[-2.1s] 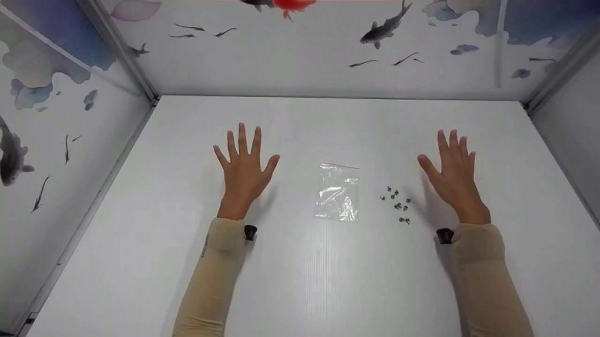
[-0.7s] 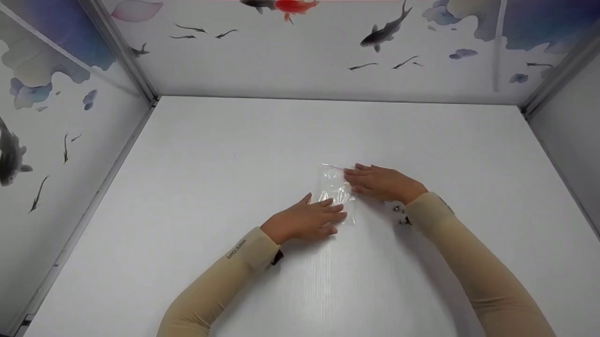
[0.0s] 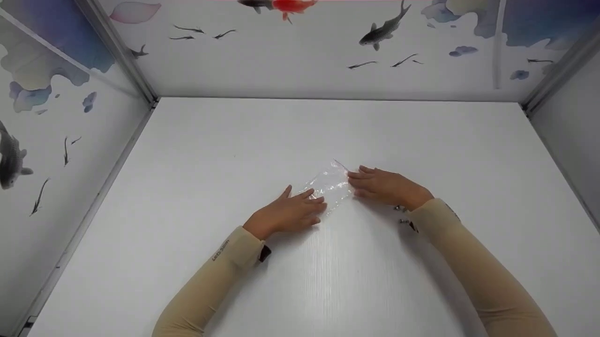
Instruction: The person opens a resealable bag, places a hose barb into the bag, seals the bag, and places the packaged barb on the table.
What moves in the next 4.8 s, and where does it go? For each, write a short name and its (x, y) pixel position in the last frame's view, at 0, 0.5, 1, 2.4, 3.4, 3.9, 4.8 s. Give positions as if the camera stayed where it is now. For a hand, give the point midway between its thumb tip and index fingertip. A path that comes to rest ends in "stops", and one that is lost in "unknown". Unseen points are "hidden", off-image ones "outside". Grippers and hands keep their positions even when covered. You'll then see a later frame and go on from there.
clear resealable plastic bag: (327, 186) (324, 185) (321, 185) (320, 183) stops
left hand: (327, 212) (315, 202) (307, 197) (351, 191) (351, 193) (348, 193) (344, 186)
right hand: (356, 187) (357, 196) (352, 207) (365, 179) (359, 177) (359, 177) (344, 179)

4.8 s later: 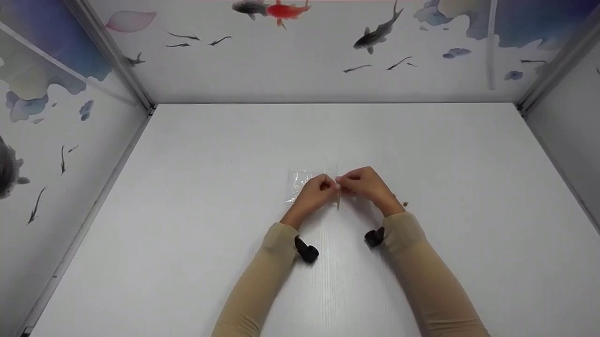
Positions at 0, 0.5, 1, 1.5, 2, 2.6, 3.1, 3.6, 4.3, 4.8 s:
clear resealable plastic bag: (312, 186) (313, 185) (313, 187) (314, 187) (315, 187) (320, 190) stops
left hand: (342, 189) (339, 190) (340, 192) (334, 191) (339, 186) (341, 187) (335, 185) (326, 186) stops
right hand: (342, 183) (342, 183) (343, 185) (345, 185) (345, 182) (346, 183) (352, 185) (353, 188) (348, 188) (355, 189)

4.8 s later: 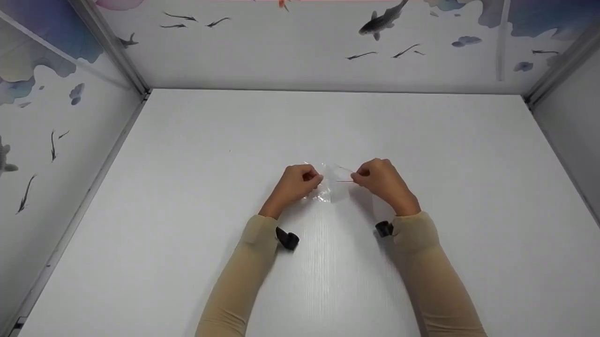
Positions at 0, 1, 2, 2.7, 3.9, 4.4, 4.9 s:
left hand: (324, 181) (324, 179) (339, 181) (340, 182) (336, 180) (337, 189) (340, 187)

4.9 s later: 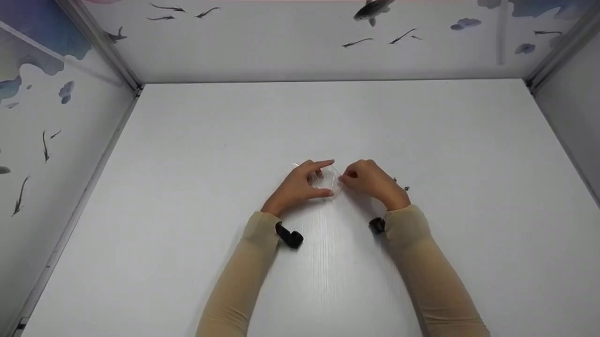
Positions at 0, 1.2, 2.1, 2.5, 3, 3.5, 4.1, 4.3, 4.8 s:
small metal hose barb: hidden (387, 176) (387, 178) (385, 178) (385, 178) (381, 170) (358, 165) (348, 165) (333, 171)
right hand: (346, 181) (383, 170) (391, 182) (389, 181) (390, 179) (387, 176) (364, 169) (354, 170) (339, 175)

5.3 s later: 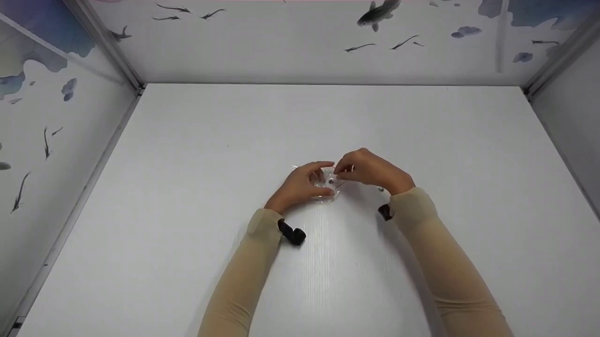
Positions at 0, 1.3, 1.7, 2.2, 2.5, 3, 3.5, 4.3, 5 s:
small metal hose barb: (395, 183) (395, 183) (395, 183) (393, 182) (392, 182) (388, 178) (378, 172) (345, 171) (333, 176)
right hand: (341, 179) (400, 182) (400, 185) (397, 187) (396, 186) (393, 182) (382, 177) (350, 174) (339, 179)

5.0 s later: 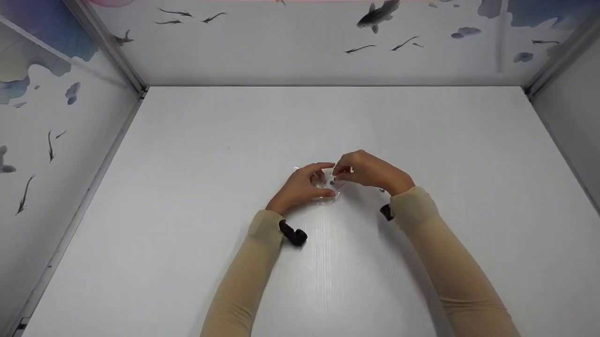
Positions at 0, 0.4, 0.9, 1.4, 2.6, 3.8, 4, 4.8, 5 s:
small metal hose barb: (382, 191) (382, 191) (382, 191) (382, 191) (379, 187) (355, 174) (348, 174) (333, 181) (332, 185)
right hand: (341, 180) (348, 180) (370, 182) (385, 190) (384, 189) (359, 178) (353, 178) (340, 181) (343, 181)

